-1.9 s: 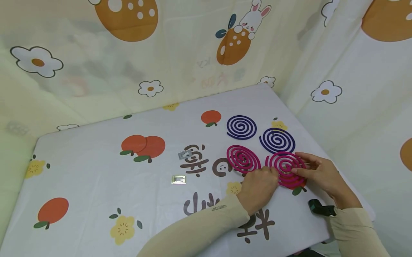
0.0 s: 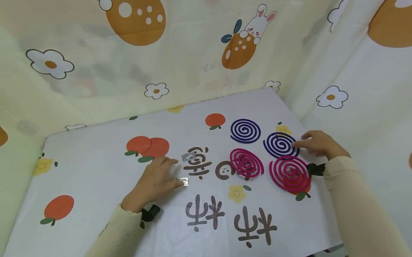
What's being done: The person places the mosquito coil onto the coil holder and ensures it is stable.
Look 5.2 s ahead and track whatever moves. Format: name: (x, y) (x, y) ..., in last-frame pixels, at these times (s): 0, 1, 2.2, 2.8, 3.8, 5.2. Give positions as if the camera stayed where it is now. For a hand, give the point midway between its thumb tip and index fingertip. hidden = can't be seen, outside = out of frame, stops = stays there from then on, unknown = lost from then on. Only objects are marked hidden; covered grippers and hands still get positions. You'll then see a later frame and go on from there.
purple mosquito coil: (281, 145) (281, 143) (285, 139) (260, 163) (210, 197) (207, 196)
shiny metal coil holder: (182, 181) (183, 182) (197, 191) (204, 196) (207, 201) hidden
left hand: (189, 171) (188, 180) (202, 190) (209, 194) (205, 207) (207, 210)
right hand: (302, 143) (299, 142) (299, 134) (274, 153) (224, 182) (213, 177)

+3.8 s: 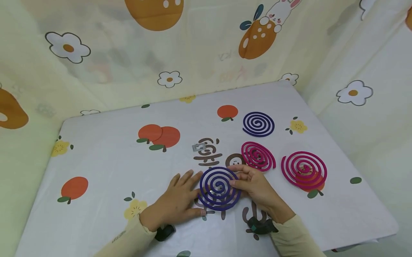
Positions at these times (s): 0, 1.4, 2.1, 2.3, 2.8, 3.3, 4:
right hand: (234, 174) (223, 169) stops

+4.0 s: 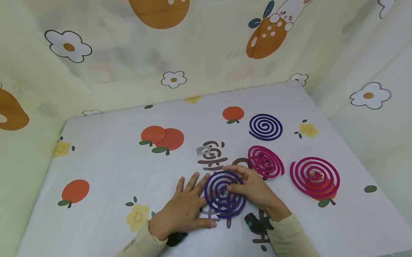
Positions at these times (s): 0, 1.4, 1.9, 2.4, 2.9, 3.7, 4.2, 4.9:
purple mosquito coil: (225, 193) (226, 191) (227, 191) (226, 191) (227, 192) (228, 193) (234, 196) (255, 200)
right hand: (231, 176) (232, 175) (232, 175) (232, 175) (231, 175) (236, 177) (247, 190) (269, 193)

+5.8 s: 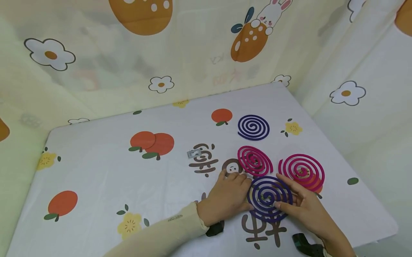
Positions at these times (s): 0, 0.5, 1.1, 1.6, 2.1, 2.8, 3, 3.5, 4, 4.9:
left hand: (257, 192) (258, 193) (261, 190) (261, 189) (262, 189) (259, 193) (253, 192) (211, 154) (198, 149) (199, 153)
right hand: (278, 186) (279, 186) (281, 180) (282, 180) (283, 181) (281, 185) (281, 183) (281, 153) (275, 123) (267, 126)

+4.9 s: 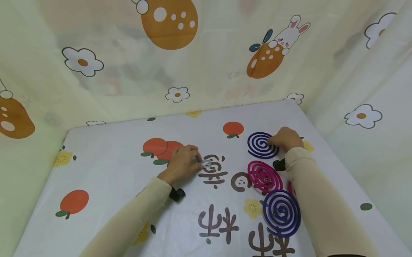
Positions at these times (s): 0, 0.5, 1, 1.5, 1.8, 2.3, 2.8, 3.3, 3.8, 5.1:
purple mosquito coil: (263, 145) (261, 144) (261, 142) (253, 142) (250, 142) (239, 154) (224, 168) (213, 180) (208, 185) (207, 192)
silver metal coil holder: (205, 163) (206, 167) (207, 172) (207, 177) (207, 180) (208, 184) (207, 189) hidden hidden hidden
left hand: (209, 164) (209, 167) (209, 173) (210, 176) (210, 180) (209, 185) (209, 189) (211, 187) (204, 198) (209, 208)
right hand: (278, 143) (277, 143) (273, 139) (264, 134) (262, 134) (250, 142) (235, 153) (224, 164) (220, 170) (216, 176)

